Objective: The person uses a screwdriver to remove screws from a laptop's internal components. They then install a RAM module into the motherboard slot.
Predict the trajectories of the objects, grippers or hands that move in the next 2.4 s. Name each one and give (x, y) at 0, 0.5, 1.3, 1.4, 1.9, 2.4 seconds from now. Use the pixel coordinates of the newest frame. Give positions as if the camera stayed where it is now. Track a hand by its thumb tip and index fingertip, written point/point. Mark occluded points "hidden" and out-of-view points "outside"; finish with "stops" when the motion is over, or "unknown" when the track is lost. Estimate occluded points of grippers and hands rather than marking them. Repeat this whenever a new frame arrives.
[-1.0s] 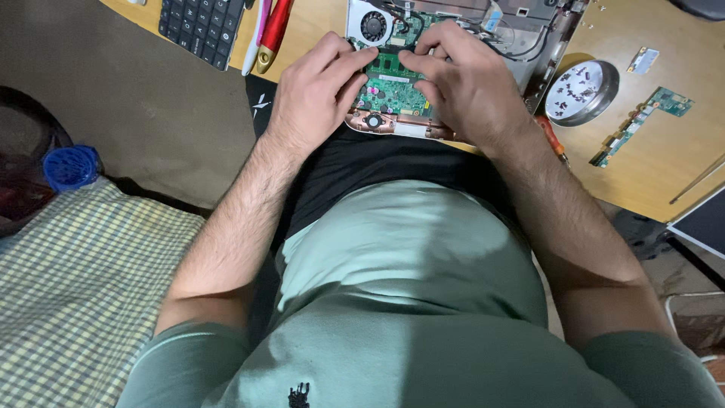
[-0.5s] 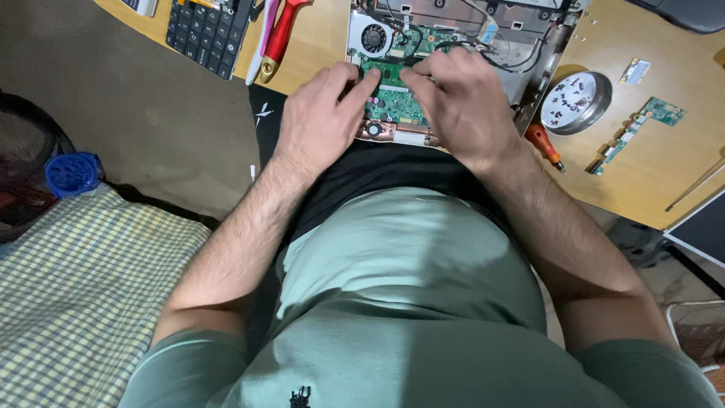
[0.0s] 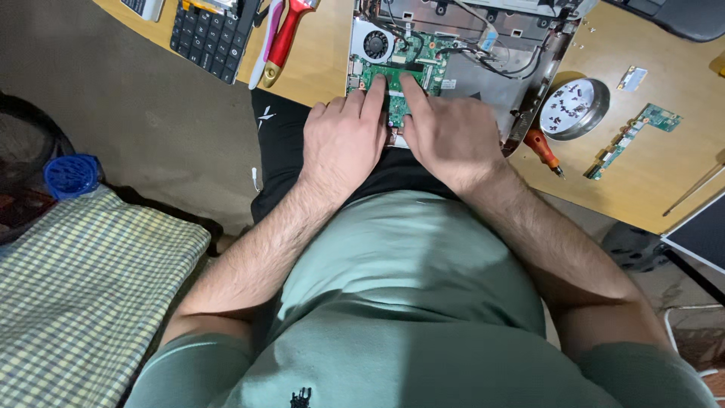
left hand: (381, 117)/(378, 75) (371, 125)/(368, 88) (373, 107)/(369, 77) (377, 108)/(371, 76) (343, 112)/(333, 113) (338, 104)/(337, 95)
right hand: (407, 121)/(405, 75) (423, 138)/(421, 103) (416, 135)/(423, 86) (410, 141)/(411, 96) (511, 158)/(510, 170) (544, 156)/(555, 155)

